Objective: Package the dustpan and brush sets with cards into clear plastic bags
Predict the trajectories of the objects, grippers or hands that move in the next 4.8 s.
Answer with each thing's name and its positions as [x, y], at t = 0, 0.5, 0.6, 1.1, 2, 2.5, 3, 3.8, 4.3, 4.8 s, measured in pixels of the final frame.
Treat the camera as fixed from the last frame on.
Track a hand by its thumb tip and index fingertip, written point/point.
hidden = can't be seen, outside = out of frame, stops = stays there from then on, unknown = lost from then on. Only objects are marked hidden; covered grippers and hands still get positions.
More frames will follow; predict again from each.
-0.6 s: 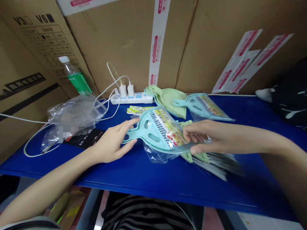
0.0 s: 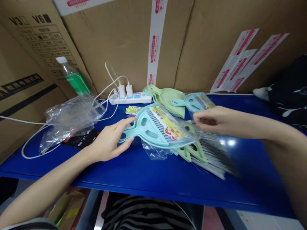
light blue dustpan: [159, 130] [160, 131] [161, 131] [165, 135] [171, 146] [172, 154] [167, 146] [165, 137] [170, 117] [169, 123]
light blue hand brush: [158, 127] [159, 129] [160, 129] [163, 131] [170, 143] [170, 150] [166, 141] [164, 131] [170, 120] [167, 123]
colorful label card: [168, 123] [169, 126] [171, 125] [175, 127] [188, 108] [143, 108] [138, 108] stops
clear plastic bag: [166, 134] [166, 135] [167, 135] [172, 140] [181, 153] [181, 159] [174, 151] [168, 142] [123, 129] [73, 117]
left hand: [132, 137]/[137, 120] [133, 138]/[138, 122] [133, 138]/[138, 123] [133, 140]/[139, 125] [136, 149]/[144, 131] [137, 153]/[145, 137] [135, 147]/[142, 131] [137, 143]/[148, 135] [98, 132]/[116, 128] [50, 124]/[67, 126]
right hand: [191, 127]/[208, 130] [184, 120]/[180, 117] [187, 120]/[184, 120] [179, 120]/[175, 123] [190, 105]/[184, 104] [143, 104]/[142, 103] [170, 107]/[166, 107] [173, 124]/[167, 108] [181, 113]/[179, 100] [178, 120]/[178, 101]

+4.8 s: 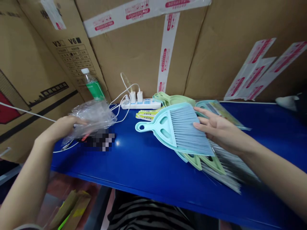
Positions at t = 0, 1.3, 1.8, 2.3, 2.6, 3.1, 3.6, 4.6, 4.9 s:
light blue dustpan: [178, 129] [168, 123] [177, 119] [184, 117] [188, 116] [181, 133] [184, 131] [176, 103] [179, 104]
light blue hand brush: [177, 128] [177, 123] [182, 120] [185, 118] [186, 117] [179, 131] [187, 129] [216, 137] [231, 144]
colorful label card: [148, 114] [148, 114] [152, 116] [157, 117] [153, 115] stops
left hand: [74, 123]/[86, 126] [106, 114]/[108, 120] [146, 118]/[153, 117] [150, 121]/[155, 121] [148, 123]/[151, 118] [152, 134]/[152, 117] [161, 136]/[159, 124] [155, 100]/[153, 96] [157, 98]/[157, 95]
right hand: [188, 126]/[188, 108] [189, 125]/[192, 106] [194, 122]/[197, 105] unknown

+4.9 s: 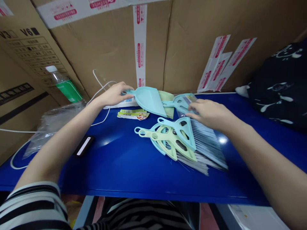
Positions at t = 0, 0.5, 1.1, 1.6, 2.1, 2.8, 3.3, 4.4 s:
light blue dustpan: [149, 100] [148, 100] [162, 102] [158, 101] stops
light blue dustpan: [186, 103] [187, 100] [186, 100] [185, 101] [183, 100] [178, 103] [154, 115] [138, 137]
light blue hand brush: [185, 103] [187, 100] [185, 100] [184, 100] [182, 100] [178, 102] [153, 114] [133, 134]
colorful label card: [192, 100] [195, 97] hidden hidden hidden hidden [160, 111] [142, 130]
clear plastic bag: [190, 104] [192, 101] [189, 101] [188, 101] [186, 101] [180, 106] [154, 124] [124, 145]
left hand: [133, 96]/[135, 92] [134, 94]/[135, 90] [150, 94]/[152, 92] [143, 95]/[147, 90] [142, 99]/[148, 90] [168, 103]/[170, 98] [134, 118]/[141, 108] [112, 139]/[124, 130]
right hand: [183, 112]/[187, 114] [185, 109]/[184, 113] [184, 108]/[183, 109] [183, 109]/[182, 111] [183, 107]/[182, 110] [179, 107]/[178, 111] [167, 121]/[174, 126] [151, 131]/[160, 124]

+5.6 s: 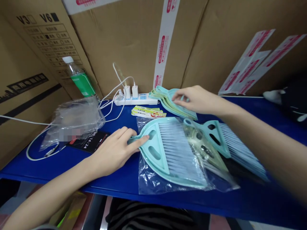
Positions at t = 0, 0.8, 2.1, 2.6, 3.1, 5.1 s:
light blue hand brush: [224, 141] [233, 162] [233, 144] [244, 156] stops
light blue dustpan: [170, 153] [148, 130] [149, 134] [152, 139] [163, 136] [176, 131]
light blue hand brush: [167, 149] [147, 127] [147, 131] [151, 136] [159, 133] [171, 128]
clear plastic bag: [180, 158] [156, 137] [157, 141] [162, 146] [169, 144] [77, 118]
pile of green and blue brushes: [205, 151] [205, 150] [209, 141] [222, 148] stops
left hand: [137, 145]/[148, 137] [121, 130]/[133, 121] [122, 132]/[133, 125] [127, 135]/[138, 129] [129, 134]/[143, 125] [70, 111]/[77, 109]
right hand: [174, 104]/[170, 106] [190, 140]/[188, 143] [184, 149]/[174, 129] [190, 140]/[174, 129] [176, 130]/[167, 123] [184, 131]/[177, 113]

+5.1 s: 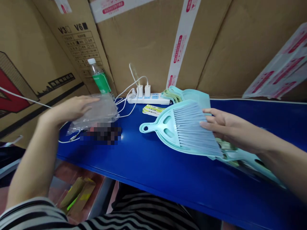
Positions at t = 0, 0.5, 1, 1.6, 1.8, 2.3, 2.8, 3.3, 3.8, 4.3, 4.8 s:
light blue dustpan: [185, 130] [183, 130] [182, 131] [184, 132] [185, 131] [195, 123] [205, 98] [196, 100] [196, 99] [196, 100] [198, 100]
light blue hand brush: [180, 127] [180, 126] [181, 127] [188, 128] [194, 128] [221, 124] [303, 117] [278, 146] [278, 142] [273, 141] [261, 139]
pile of green and blue brushes: [230, 153] [230, 153] [230, 153] [230, 153] [230, 153] [230, 153] [230, 153] [230, 153] [230, 153] [230, 153] [227, 142]
left hand: [91, 105]/[96, 103] [109, 114]/[109, 110] unknown
right hand: [193, 130]/[188, 113] [192, 127]/[187, 111] [192, 129]/[184, 113] [198, 128]/[183, 114] [208, 121]/[193, 108] [185, 139]/[195, 144] [245, 116]/[251, 127] [249, 159]/[254, 159] [251, 150]/[253, 154] [244, 144]/[247, 151] [235, 144]/[238, 148]

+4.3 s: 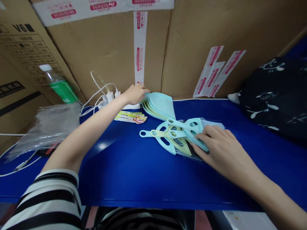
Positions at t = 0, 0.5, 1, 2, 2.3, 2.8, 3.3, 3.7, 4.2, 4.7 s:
light blue hand brush: [202, 134] [196, 133] [196, 133] [193, 135] [195, 136] [187, 136] [197, 143] stops
left hand: [143, 96]/[149, 94] [167, 139]/[161, 130] [167, 136]/[167, 132] [130, 151]/[138, 138] [130, 153]/[138, 146] [128, 157]/[136, 152] [128, 157]/[134, 154] [131, 162]/[126, 166] [136, 168]/[124, 170] [136, 168]/[124, 170]
right hand: [191, 139]/[196, 143] [185, 140]/[190, 142] [186, 141]/[191, 146] [191, 145]/[193, 145] [190, 148]/[191, 139] [177, 143]/[173, 123] [147, 145]/[143, 128] [147, 150]/[154, 156] [146, 148]/[142, 148] [150, 141]/[141, 139]

